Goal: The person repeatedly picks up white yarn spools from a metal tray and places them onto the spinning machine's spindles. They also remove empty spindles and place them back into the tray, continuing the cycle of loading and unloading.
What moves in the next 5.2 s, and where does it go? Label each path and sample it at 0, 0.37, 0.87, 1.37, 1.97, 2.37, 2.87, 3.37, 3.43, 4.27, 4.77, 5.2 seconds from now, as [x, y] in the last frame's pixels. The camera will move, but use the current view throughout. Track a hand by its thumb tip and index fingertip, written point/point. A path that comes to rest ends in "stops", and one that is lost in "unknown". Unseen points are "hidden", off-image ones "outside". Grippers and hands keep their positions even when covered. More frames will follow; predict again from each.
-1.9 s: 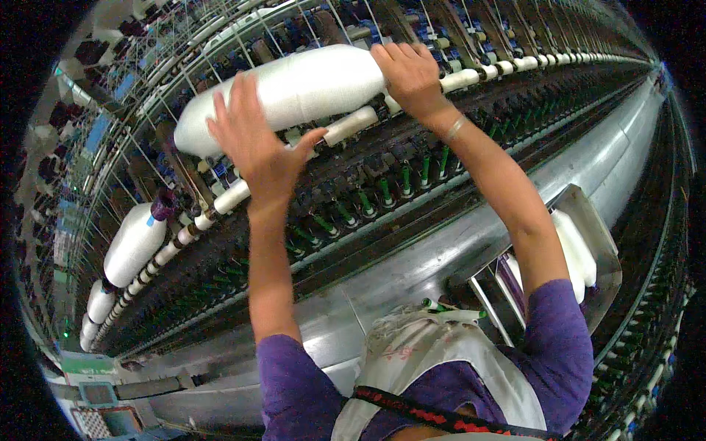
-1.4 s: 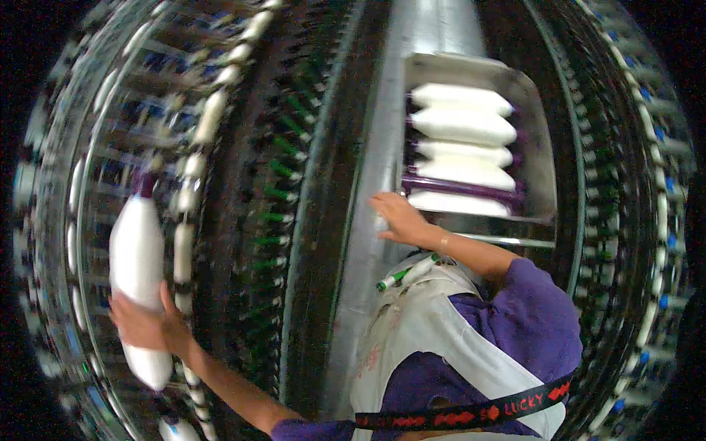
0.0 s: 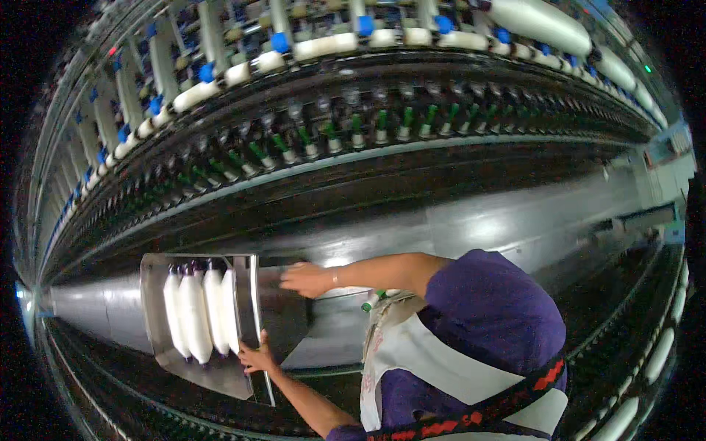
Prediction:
metal tray cart: [215, 322] [226, 314] [274, 296] stops
left hand: [264, 330]/[239, 340] [254, 329]/[232, 336] [436, 220]/[426, 209] [496, 140]/[481, 130] [510, 173]/[503, 160] [500, 170]/[491, 159] [505, 139]/[498, 127] [495, 68]/[495, 68] [493, 58]/[496, 61] [485, 180]/[482, 167] [491, 63]/[493, 67] [487, 53]/[489, 59]
right hand: [299, 297]/[280, 290] [462, 247]/[463, 243] [486, 223]/[485, 222] [512, 204]/[512, 203] [538, 223]/[535, 222] [546, 224]/[543, 226] [519, 86]/[517, 85] [502, 55]/[497, 54] [505, 58]/[500, 57] [526, 113]/[520, 114] [493, 54]/[490, 56] [496, 55]/[493, 56]

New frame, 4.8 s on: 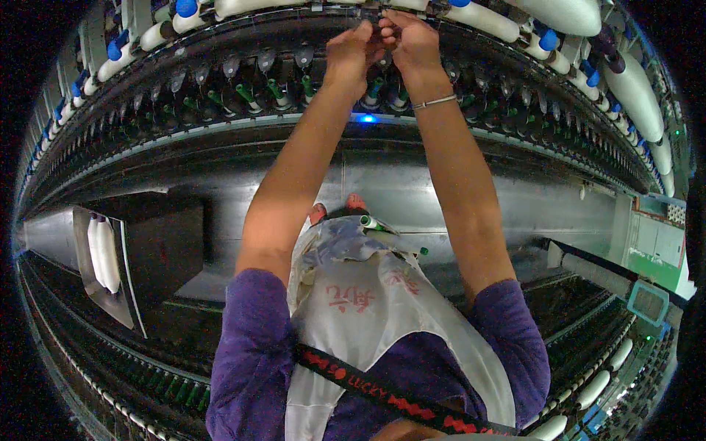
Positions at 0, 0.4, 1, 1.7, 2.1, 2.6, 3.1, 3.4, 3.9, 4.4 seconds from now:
small green bobbin with white yarn: [373, 94] [373, 94] [373, 94] [322, 71] [277, 135] [292, 157] [330, 176] [311, 209] [325, 195] [315, 165]
left hand: [368, 24]/[378, 30] [376, 9]/[378, 18] [382, 100]/[373, 98] [270, 38]/[290, 41] [220, 120]/[229, 113] [255, 153]/[250, 132] [260, 162]/[272, 164] [286, 158]/[308, 170] [330, 196]/[331, 200] [313, 172]/[309, 154]
right hand: [392, 12]/[388, 13] [391, 12]/[383, 14] [400, 122]/[397, 121] [373, 264]/[371, 261] [348, 259]/[346, 255] [308, 156]/[303, 143] [340, 143]/[332, 142] [325, 161]/[322, 162] [527, 115]/[520, 109] [514, 112]/[510, 106]

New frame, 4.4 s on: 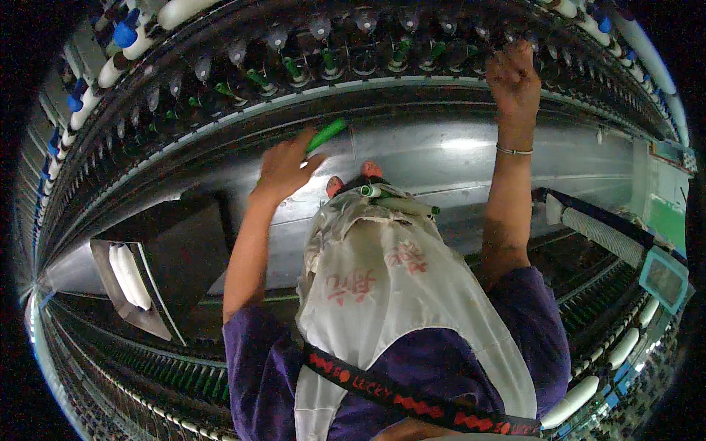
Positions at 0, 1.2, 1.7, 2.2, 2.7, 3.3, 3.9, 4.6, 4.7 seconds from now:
small green bobbin with white yarn: [314, 143] [259, 117] [213, 148] [353, 57] [364, 38] [356, 60] stops
left hand: [314, 151]/[306, 133] [235, 111]/[241, 111] [203, 139]/[203, 138] [356, 65]/[351, 53] [379, 49]/[357, 21] [364, 124]/[363, 101] [354, 145]/[355, 128] [343, 157]/[342, 141] [344, 157]/[343, 141]
right hand: [521, 56]/[515, 50] [448, 103]/[448, 99] [369, 77]/[364, 66] [448, 74]/[446, 72] [402, 22]/[387, 13] [383, 44]/[375, 46] outside outside outside

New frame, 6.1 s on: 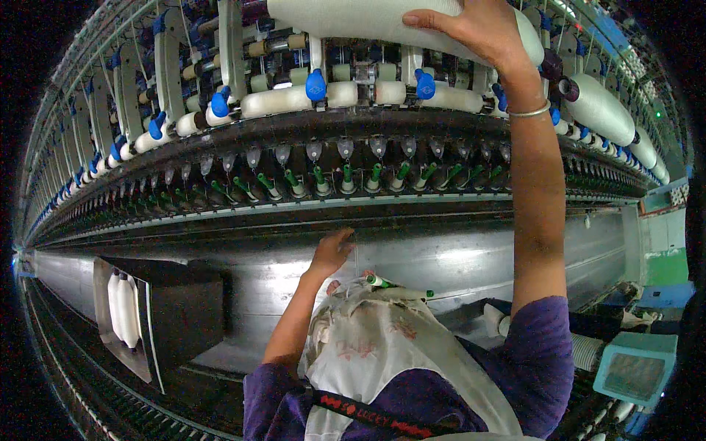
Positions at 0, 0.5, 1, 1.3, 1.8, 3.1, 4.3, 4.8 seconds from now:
thin wooden stick: hidden hidden hidden [491, 144] [464, 145] [498, 69] hidden hidden
left hand: [349, 251]/[349, 234] [437, 64]/outside [423, 57]/outside [433, 46]/outside [430, 49]/outside [430, 41]/outside [423, 56]/outside [414, 60]/outside
right hand: [412, 24]/outside [432, 58]/outside [677, 261]/[671, 280] [502, 154]/[494, 145] [424, 100]/[427, 96] [431, 58]/[436, 61] [413, 81]/[414, 85] [421, 99]/[421, 95]

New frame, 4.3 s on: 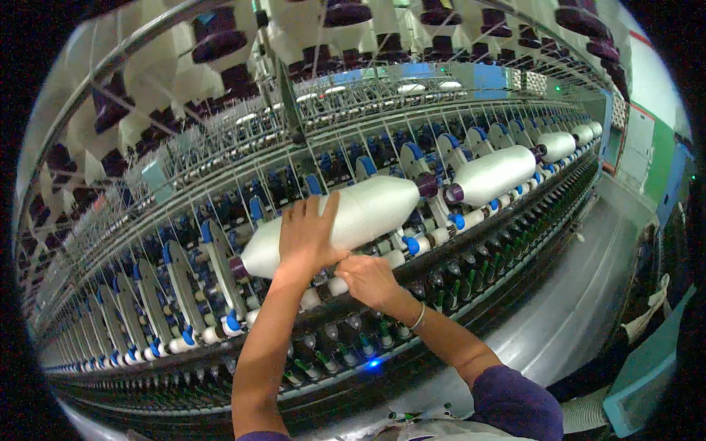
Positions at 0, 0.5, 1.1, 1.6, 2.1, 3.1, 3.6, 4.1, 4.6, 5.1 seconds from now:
white yarn spool on purple tube: outside outside outside outside outside outside outside [168, 314] [154, 313] [145, 318]
left hand: [341, 250]/[334, 193] [337, 254]/[329, 198] [383, 246]/[361, 197] outside outside outside outside [181, 372]/[168, 341] outside outside
right hand: [342, 270]/[346, 271] [350, 281]/[349, 278] [597, 208]/[606, 224] [212, 302]/[246, 339] unknown

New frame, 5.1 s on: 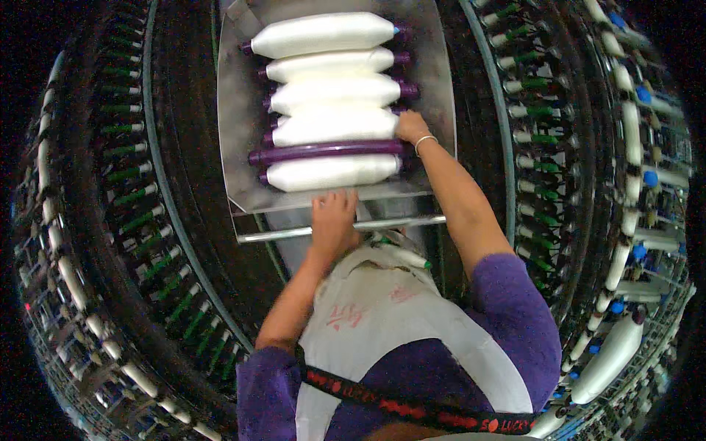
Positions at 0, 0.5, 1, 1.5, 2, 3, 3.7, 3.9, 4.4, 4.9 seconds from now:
metal tray cart: [336, 116] [327, 108] [420, 115] [420, 115] [316, 71] [289, 6] [297, 2] outside outside outside
white yarn spool on purple tube: [336, 127] [329, 122] [491, 107] hidden hidden hidden hidden hidden hidden hidden
white yarn spool on purple tube: [323, 34] [323, 34] [323, 34] [323, 34] [323, 34] [323, 34] outside outside hidden hidden
left hand: [352, 229]/[353, 194] [357, 220]/[359, 188] [467, 151]/[444, 87] [404, 199]/[416, 152] [324, 195]/[320, 147] [333, 149]/[328, 100] [310, 127]/[312, 84] [332, 98]/[301, 57] [53, 229]/[88, 41] [115, 299]/[92, 223]
right hand: [396, 127]/[397, 118] [402, 119]/[401, 108] [514, 219]/[545, 196] [648, 235]/[662, 243] [646, 227]/[684, 244] [343, 0]/outside [336, 21]/[339, 10] [380, 13]/[364, 12] [456, 36]/[322, 77] [219, 135]/[197, 170]

